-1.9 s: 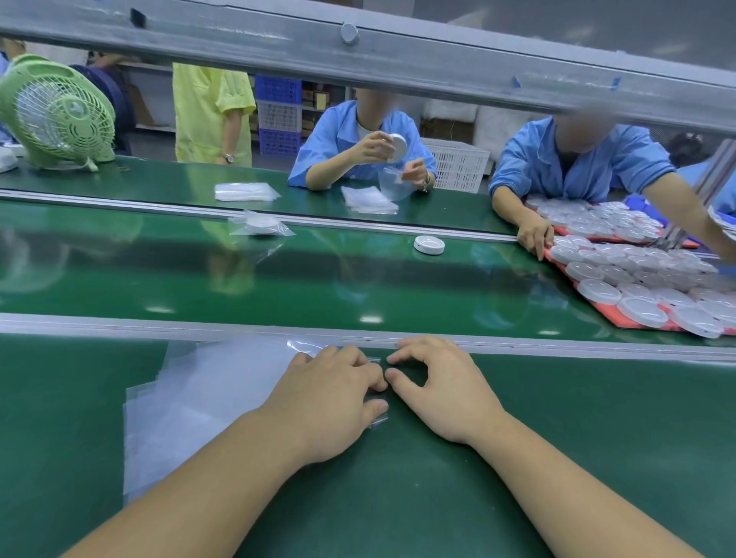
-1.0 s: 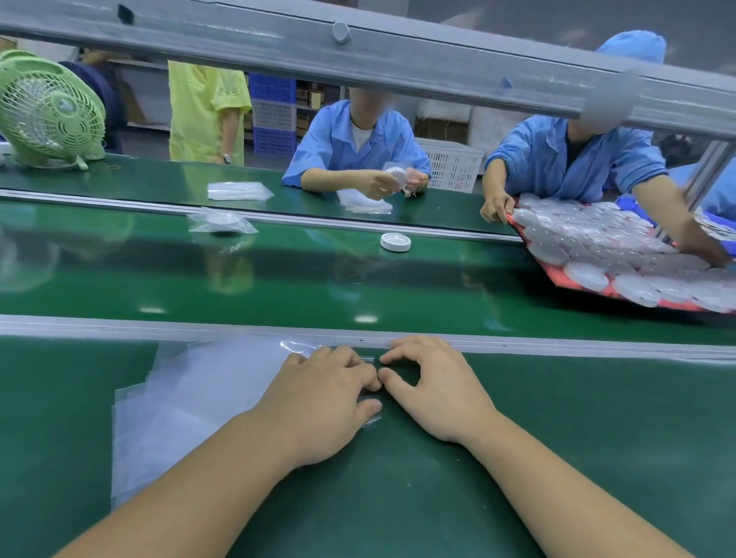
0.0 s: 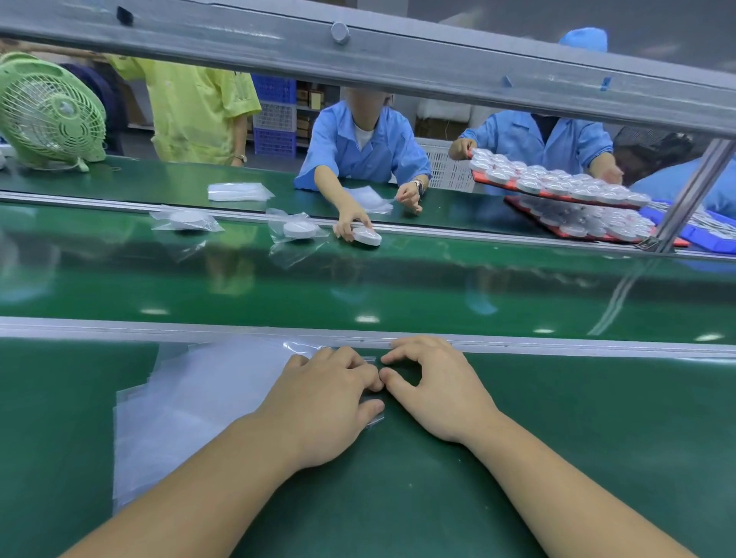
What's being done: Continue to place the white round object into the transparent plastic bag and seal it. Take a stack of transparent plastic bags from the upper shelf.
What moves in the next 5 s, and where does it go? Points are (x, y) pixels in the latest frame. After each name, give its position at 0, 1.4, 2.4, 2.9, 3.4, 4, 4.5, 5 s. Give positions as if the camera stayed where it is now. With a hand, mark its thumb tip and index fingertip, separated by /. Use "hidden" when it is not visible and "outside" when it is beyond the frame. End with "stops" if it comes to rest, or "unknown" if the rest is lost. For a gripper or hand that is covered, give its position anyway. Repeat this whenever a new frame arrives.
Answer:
left hand: (384, 394)/(381, 379) (363, 398)/(358, 384) (303, 426)/(283, 361) (278, 423)/(250, 349) (272, 422)/(249, 354) (308, 421)/(296, 354) (321, 369)/(298, 274) (366, 98)/(332, 9)
right hand: (385, 370)/(381, 360) (373, 383)/(360, 372) (365, 383)/(352, 358) (293, 422)/(295, 373) (292, 427)/(287, 379) (305, 420)/(283, 374) (309, 384)/(305, 325) (315, 197)/(287, 110)

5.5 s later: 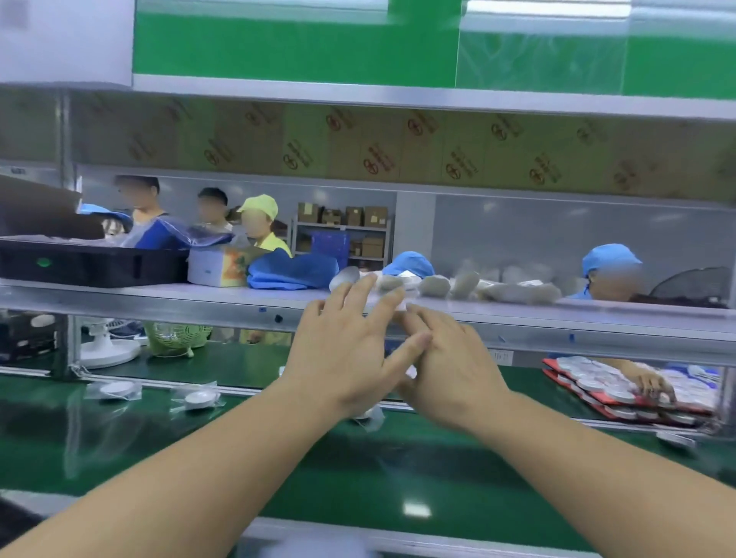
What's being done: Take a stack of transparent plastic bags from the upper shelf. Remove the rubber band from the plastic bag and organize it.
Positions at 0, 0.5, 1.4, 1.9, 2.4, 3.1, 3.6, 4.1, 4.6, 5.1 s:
rubber-banded bundle of clear plastic bags: (465, 284) (465, 284) (465, 284) (457, 286) (456, 268) (487, 261) (475, 276) (433, 359) (372, 515) (295, 543)
single clear plastic bag: hidden hidden hidden hidden (450, 242) (514, 222) (515, 237) (507, 327) (431, 506) outside
left hand: (422, 333)/(402, 288) (365, 286)/(341, 252) (464, 282)/(443, 247) (457, 300)/(443, 258) (451, 298)/(434, 266) (492, 295)/(479, 261) (463, 303)/(458, 264) (414, 391)/(407, 344) outside/(383, 520) outside
right hand: (387, 362)/(384, 315) (414, 294)/(426, 263) (465, 285)/(482, 256) (458, 296)/(456, 284) (470, 266)/(476, 258) (494, 249)/(494, 250) (539, 234)/(533, 246) (507, 338)/(502, 356) (429, 534)/(422, 539) outside

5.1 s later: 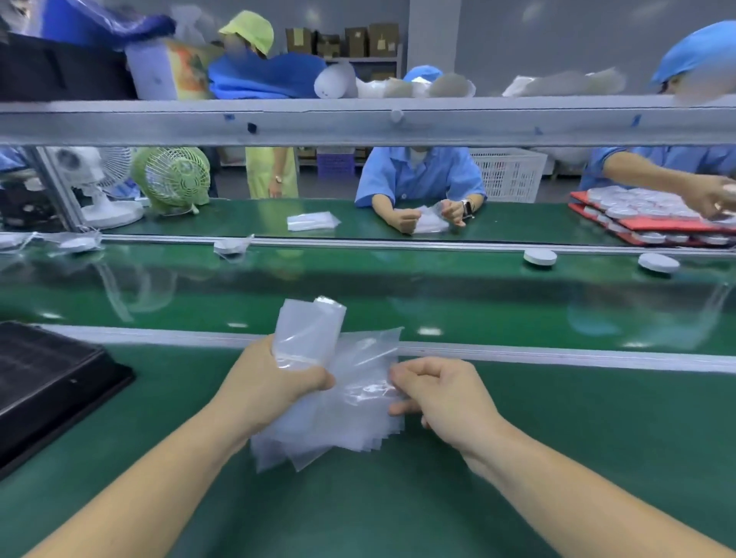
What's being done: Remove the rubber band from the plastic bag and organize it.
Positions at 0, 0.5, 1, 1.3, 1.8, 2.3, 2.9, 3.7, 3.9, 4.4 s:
rubber-banded bundle of clear plastic bags: (306, 345) (325, 350) (419, 366) (423, 362) (412, 362) (411, 359) (413, 360) (413, 366) (422, 374) (422, 381)
single clear plastic bag: (363, 366) (365, 388) hidden hidden hidden hidden hidden hidden hidden hidden
left hand: (330, 380)/(310, 369) (354, 378)/(324, 345) (428, 379)/(406, 346) (456, 407)/(404, 329) (408, 381)/(443, 355) (411, 387)/(439, 348) (409, 401)/(437, 361) (404, 409)/(426, 380) (418, 411)/(425, 392) (413, 417)/(440, 403)
right hand: (393, 369)/(389, 379) (385, 362)/(391, 359) (435, 347)/(405, 353) (421, 344)/(411, 351) (408, 364)/(410, 337) (424, 350)/(433, 323) (424, 360)/(428, 358) (442, 351)/(440, 360) (457, 338)/(460, 346) (451, 341)/(449, 321)

